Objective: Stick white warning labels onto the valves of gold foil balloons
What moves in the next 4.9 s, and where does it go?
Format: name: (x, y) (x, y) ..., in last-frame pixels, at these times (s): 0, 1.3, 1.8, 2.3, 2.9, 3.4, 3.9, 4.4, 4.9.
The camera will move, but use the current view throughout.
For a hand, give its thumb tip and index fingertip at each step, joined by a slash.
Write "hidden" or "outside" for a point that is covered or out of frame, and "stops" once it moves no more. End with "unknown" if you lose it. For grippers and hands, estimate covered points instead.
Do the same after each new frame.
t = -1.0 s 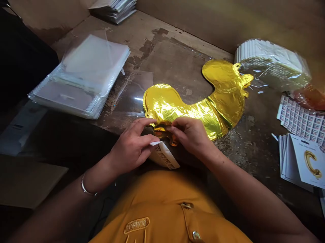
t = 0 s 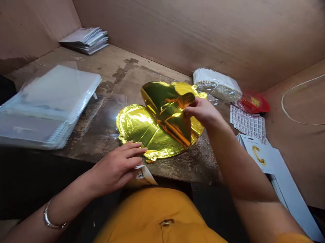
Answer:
white warning label sheet: (144, 176) (137, 179) (133, 179) (133, 178) (130, 183) (124, 190) (140, 176) stops
gold foil letter balloon: (170, 111) (190, 106) stops
small warning sticker: hidden hidden hidden hidden (132, 165) (138, 156) (143, 148) (138, 147) (138, 148)
left hand: (136, 167)/(141, 167) (136, 168)/(137, 169) (135, 169)/(137, 169) (134, 168)/(135, 170) (135, 173)/(137, 169) (132, 174)/(134, 173) (132, 170)/(137, 168) stops
right hand: (183, 111)/(178, 110) (136, 165)/(136, 164) (137, 169)/(137, 171) (136, 165)/(136, 166) (136, 171)/(132, 168) (133, 182)/(127, 182) (147, 144)/(148, 147) (142, 144)/(144, 149) (142, 145)/(145, 151)

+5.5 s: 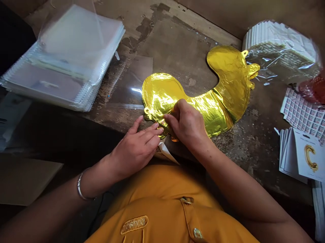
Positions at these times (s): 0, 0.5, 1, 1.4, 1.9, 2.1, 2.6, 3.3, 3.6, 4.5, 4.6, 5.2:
white warning label sheet: (166, 153) (164, 152) (172, 153) (173, 154) (173, 154) (173, 153) (179, 157) outside outside (244, 228) (227, 215) (185, 173)
gold foil letter balloon: (173, 100) (173, 100) (186, 105) (180, 101) (176, 106) (212, 77) (232, 82) stops
left hand: (156, 145)/(160, 143) (151, 147)/(154, 147) (156, 141)/(156, 140) (165, 141)/(166, 139) (164, 141)/(167, 141) (162, 141)/(165, 142) (164, 150)/(165, 153) unknown
right hand: (169, 115)/(174, 111) (170, 134)/(164, 125) (173, 114)/(184, 126) (180, 112)/(180, 109) (197, 104)/(193, 104) (238, 69)/(238, 70) (294, 87)/(284, 79) outside/(302, 224) outside/(313, 231) outside/(262, 202) (249, 222)/(235, 190) (212, 173)/(208, 175)

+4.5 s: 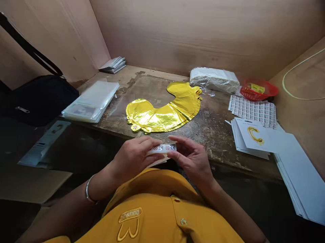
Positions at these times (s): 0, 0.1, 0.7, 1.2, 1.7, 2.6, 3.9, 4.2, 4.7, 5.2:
white warning label sheet: (161, 152) (156, 150) (144, 142) (140, 142) (140, 142) (142, 143) (143, 149) (138, 150) (132, 152) (133, 151)
left hand: (160, 156)/(162, 145) (158, 154)/(156, 145) (138, 140)/(136, 141) (132, 138)/(130, 141) (130, 138)/(130, 144) (136, 140)/(133, 144) (146, 143)/(147, 147) (146, 143)/(145, 148) (145, 141)/(142, 147) (144, 141)/(143, 145)
right hand: (169, 150)/(169, 139) (162, 148)/(163, 140) (158, 139)/(158, 143) (157, 138)/(158, 142) (153, 139)/(153, 138) (157, 137)/(158, 140) (152, 140)/(150, 139) (151, 142)/(148, 141) (150, 143)/(146, 142) (150, 140)/(145, 136)

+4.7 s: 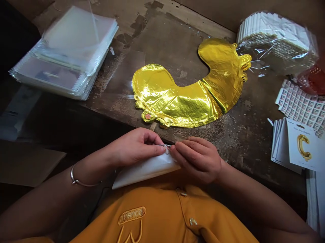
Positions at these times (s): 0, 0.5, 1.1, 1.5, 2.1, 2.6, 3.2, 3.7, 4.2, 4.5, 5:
white warning label sheet: (150, 167) (151, 165) (150, 168) (148, 162) (149, 133) (150, 135) (151, 136) (151, 136) (149, 137) (146, 140) (150, 132)
gold foil letter balloon: (174, 101) (174, 101) (174, 101) (174, 101) (174, 101) (174, 101) (174, 101) (174, 101) (174, 101) (174, 101) (174, 91)
small warning sticker: (168, 148) (167, 147) (169, 150) (162, 130) (154, 106) (153, 108) (149, 115) (149, 116) (149, 117) (149, 117) hidden
left hand: (169, 149)/(163, 155) (168, 149)/(163, 154) (169, 151)/(163, 155) (166, 146)/(159, 150) (144, 132)/(149, 134) (146, 132)/(149, 134) (148, 133)/(148, 135) (148, 132)/(146, 135) (147, 134)/(149, 134) (141, 137)/(141, 142) (143, 131)/(144, 134)
right hand: (180, 157)/(171, 153) (176, 148)/(171, 142) (178, 157)/(172, 154) (184, 140)/(181, 142) (158, 104)/(160, 109) (158, 105)/(160, 110) (157, 107)/(157, 112) (155, 109)/(157, 113) (161, 113)/(156, 107) (157, 120)/(153, 112) (159, 103)/(167, 112)

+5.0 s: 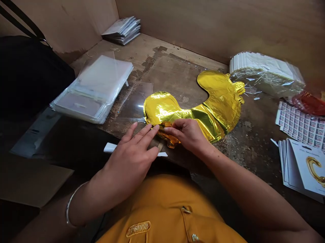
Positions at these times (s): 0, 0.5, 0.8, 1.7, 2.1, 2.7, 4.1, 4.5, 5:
white warning label sheet: (158, 155) (162, 156) (162, 156) (172, 163) (157, 176) (151, 182) (158, 157) stops
gold foil letter balloon: (179, 116) (174, 115) (170, 119) (222, 97) stops
small warning sticker: hidden hidden hidden hidden hidden (165, 162) (163, 133) (160, 136) (158, 136)
left hand: (152, 154)/(153, 156) (163, 150)/(160, 152) (162, 149)/(161, 154) (170, 160)/(166, 157) (168, 166)/(165, 168) (168, 169)/(165, 171) (151, 153)/(154, 156) stops
right hand: (166, 127)/(173, 135) (170, 131)/(171, 126) (189, 123)/(185, 126) (175, 162)/(175, 166) (177, 163)/(176, 156) (173, 169)/(169, 166) (166, 129)/(167, 133) stops

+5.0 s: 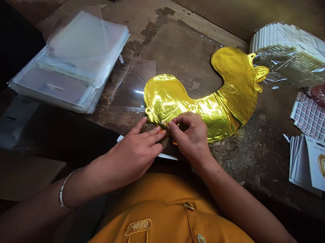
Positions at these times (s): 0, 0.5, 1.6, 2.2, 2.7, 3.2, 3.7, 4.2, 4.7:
white warning label sheet: (164, 157) (164, 156) (163, 155) (170, 154) (169, 156) (177, 168) (171, 163) (171, 164) (167, 176)
gold foil letter balloon: (183, 105) (183, 105) (183, 105) (184, 106) (208, 98) (247, 87) stops
left hand: (156, 150)/(159, 153) (155, 151)/(158, 153) (148, 149)/(151, 151) (160, 147)/(159, 151) (158, 146)/(159, 152) (173, 166)/(170, 167) (167, 162)/(163, 157) (165, 162)/(160, 158) (170, 171)/(174, 169)
right hand: (171, 122)/(172, 126) (167, 123)/(172, 123) (172, 118)/(181, 130) (185, 128)/(180, 122) unknown

